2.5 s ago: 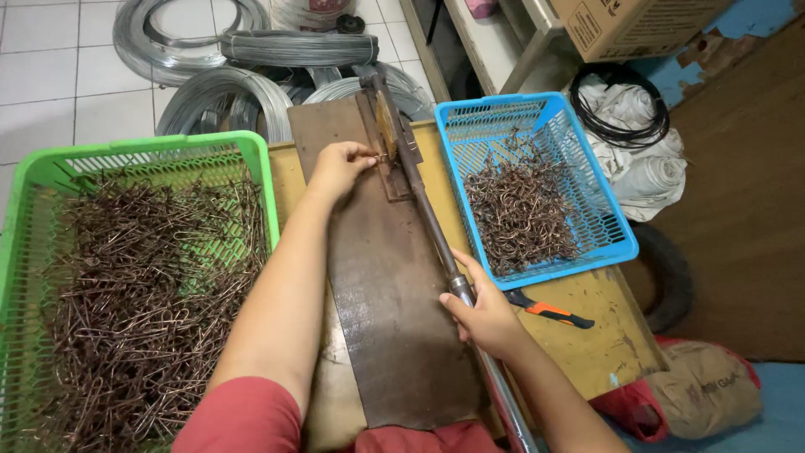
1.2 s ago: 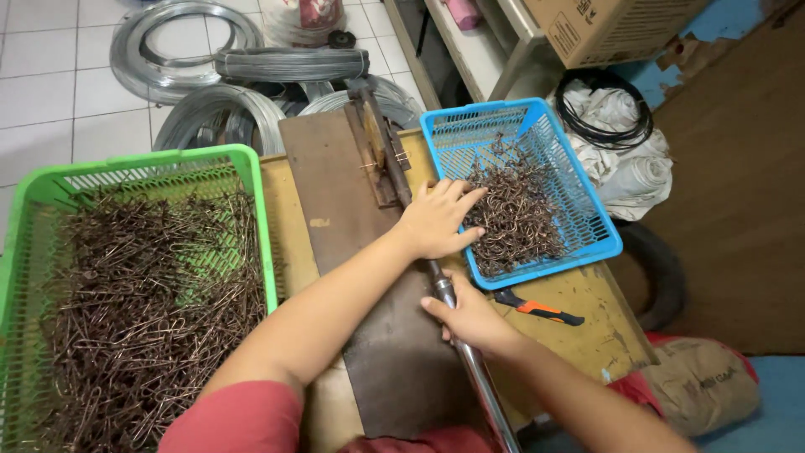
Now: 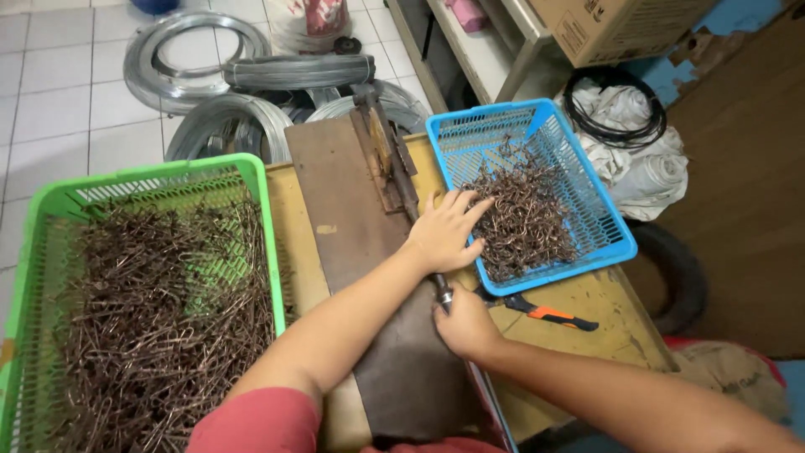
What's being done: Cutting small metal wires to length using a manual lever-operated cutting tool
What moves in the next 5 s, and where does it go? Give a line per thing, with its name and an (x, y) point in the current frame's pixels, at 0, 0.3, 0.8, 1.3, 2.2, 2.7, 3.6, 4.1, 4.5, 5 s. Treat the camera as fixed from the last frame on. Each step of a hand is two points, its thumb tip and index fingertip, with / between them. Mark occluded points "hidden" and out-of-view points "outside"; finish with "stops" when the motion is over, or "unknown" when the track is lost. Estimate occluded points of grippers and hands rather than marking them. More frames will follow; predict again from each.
long metal cutter lever: (443, 293) (443, 292) (444, 296) (445, 298) (458, 275) (450, 293) (446, 293) (448, 299) (454, 288) (454, 287)
small bent copper wire: hidden hidden hidden (377, 176) (389, 192) (391, 193) hidden hidden hidden hidden
left hand: (482, 246)/(490, 203) (485, 245)/(489, 199) (361, 169)/(337, 148) (371, 172)/(373, 168) (383, 190)/(383, 188) (382, 179)/(380, 179) (468, 211)/(469, 194) (467, 293)/(473, 269) (212, 230)/(206, 217) (198, 265)/(214, 249)
right hand: (438, 302)/(443, 297) (437, 303)/(442, 298) (433, 307)/(443, 306) (428, 311)/(436, 296) (441, 283)/(451, 254) (434, 299)/(443, 276) (430, 299)/(437, 283) (435, 295)/(436, 316) (436, 293)/(445, 285) (438, 292)/(448, 285)

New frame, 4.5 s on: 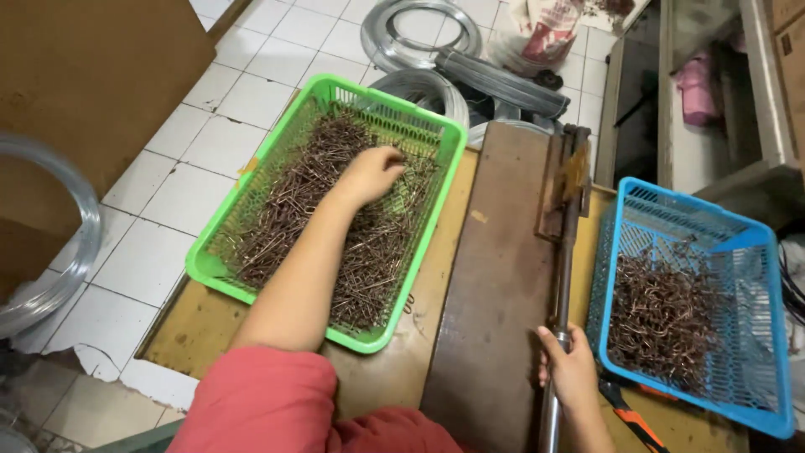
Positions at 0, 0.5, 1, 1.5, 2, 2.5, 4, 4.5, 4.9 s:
long metal cutter lever: (560, 336) (560, 336) (561, 333) (561, 334) (602, 313) (597, 313) (564, 332) stops
small bent copper wire: hidden hidden hidden (408, 171) (518, 191) (543, 195) (549, 200) (558, 196) (558, 196)
left hand: (405, 168)/(403, 156) (369, 188)/(384, 183) (393, 158)/(390, 151) (400, 170)/(401, 158) (506, 195)/(505, 191) (536, 193)/(535, 190) (540, 202)/(542, 203) (544, 176)/(549, 158) (640, 308)/(659, 268)
right hand: (541, 330)/(551, 329) (542, 330)/(553, 331) (543, 327)/(552, 329) (544, 328)/(567, 311) (586, 318)/(606, 284) (578, 322)/(599, 284) (549, 337)/(575, 302) (547, 334)/(574, 301) (545, 334)/(574, 311)

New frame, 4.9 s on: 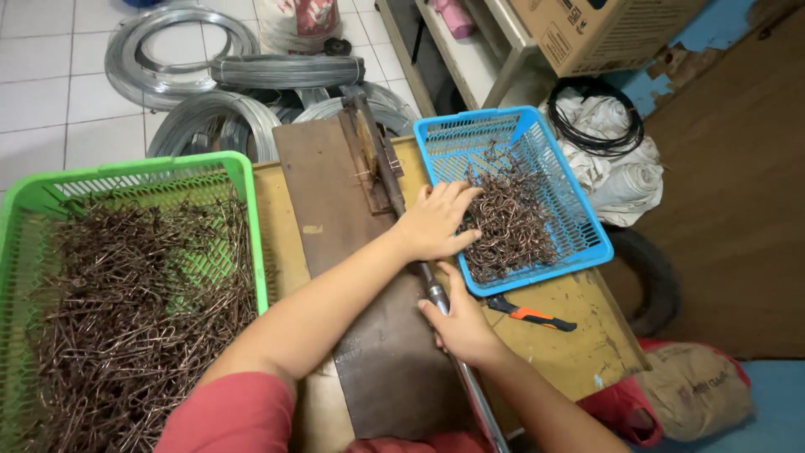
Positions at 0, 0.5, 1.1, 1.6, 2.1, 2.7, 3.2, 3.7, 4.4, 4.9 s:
left hand: (480, 236)/(477, 192) (412, 184)/(411, 166) (360, 173)/(361, 172) (360, 175)/(362, 169) (470, 241)/(465, 197) (461, 243)/(466, 201) (461, 244)/(468, 200) (465, 238)/(468, 191) (357, 175)/(359, 174) (356, 174)/(357, 174)
right hand: (423, 306)/(438, 268) (418, 304)/(427, 274) (419, 304)/(426, 273) (419, 305)/(424, 276) (417, 307)/(423, 290) (415, 307)/(426, 303) (418, 307)/(428, 304) (420, 306)/(429, 306) stops

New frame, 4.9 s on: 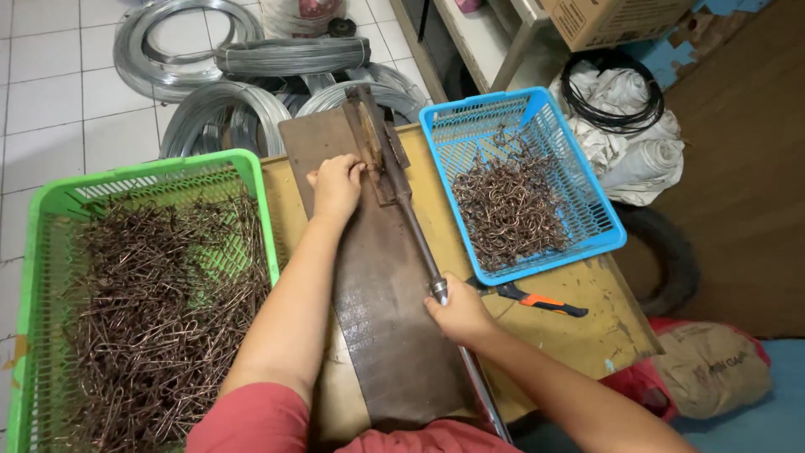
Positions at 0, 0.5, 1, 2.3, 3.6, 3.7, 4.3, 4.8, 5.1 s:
long metal cutter lever: (439, 287) (438, 286) (438, 292) (436, 288) (457, 272) (452, 279) (441, 289) (434, 285) (432, 282)
small bent copper wire: (370, 167) hidden hidden (373, 169) (390, 193) (393, 192) (395, 188) hidden hidden
left hand: (362, 165)/(362, 164) (490, 264)/(494, 213) (482, 264)/(496, 217) (365, 172)/(369, 159) (377, 191)/(383, 186) (377, 188)/(383, 182) (380, 182)/(380, 173) (483, 227)/(466, 189) (485, 254)/(486, 215)
right hand: (428, 300)/(437, 299) (424, 293)/(439, 301) (427, 297)/(440, 307) (427, 295)/(437, 296) (440, 286)/(454, 251) (436, 293)/(450, 261) (427, 297)/(439, 276) (421, 288)/(437, 268) (429, 284)/(431, 270)

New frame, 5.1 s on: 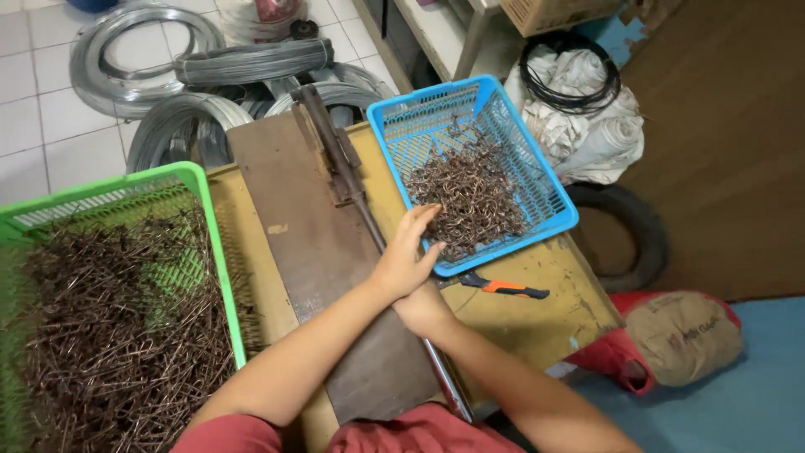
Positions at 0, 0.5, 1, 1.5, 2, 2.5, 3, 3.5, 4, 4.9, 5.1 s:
long metal cutter lever: (398, 277) (405, 282) (407, 278) (405, 279) (406, 279) (402, 281) (397, 237) (403, 258) (408, 266) stops
small bent copper wire: hidden hidden hidden hidden hidden (172, 223) (318, 163) (337, 159) (330, 156) (340, 155) (341, 154)
left hand: (444, 244)/(441, 206) (293, 225)/(263, 194) (211, 276)/(192, 241) (200, 257)/(202, 241) (186, 250)/(151, 228) (176, 221)/(165, 208) (304, 161)/(295, 163) (329, 153)/(319, 156) (316, 152)/(316, 155) (330, 154)/(329, 153) (329, 153)/(329, 154)
right hand: (394, 279)/(396, 265) (388, 292)/(400, 266) (390, 289)/(401, 269) (388, 289)/(397, 270) (389, 288)/(399, 265) (391, 281)/(392, 246) (387, 250)/(384, 218) (391, 269)/(390, 235) (396, 272)/(398, 238) stops

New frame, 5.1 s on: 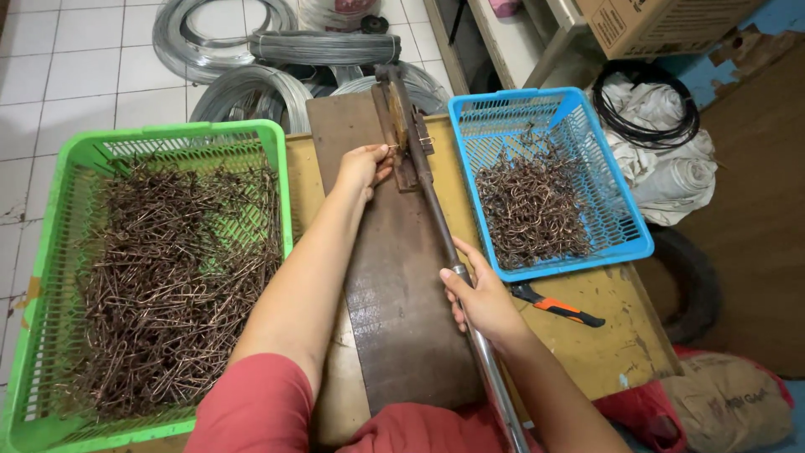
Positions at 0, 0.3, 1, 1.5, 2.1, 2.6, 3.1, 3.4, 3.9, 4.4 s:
long metal cutter lever: (459, 272) (464, 270) (459, 272) (458, 275) (456, 275) (451, 277) (445, 281) stops
left hand: (388, 145)/(387, 145) (383, 146)/(382, 146) (396, 148)/(391, 139) (396, 148)/(392, 139) (386, 145)/(386, 135) (497, 221)/(496, 173) (485, 227)/(490, 188) stops
right hand: (444, 272)/(451, 238) (451, 271)/(456, 238) (447, 273)/(452, 240) (445, 274)/(451, 242) (443, 275)/(451, 242) (438, 278)/(449, 254) (424, 286)/(440, 290) (427, 291)/(440, 287) stops

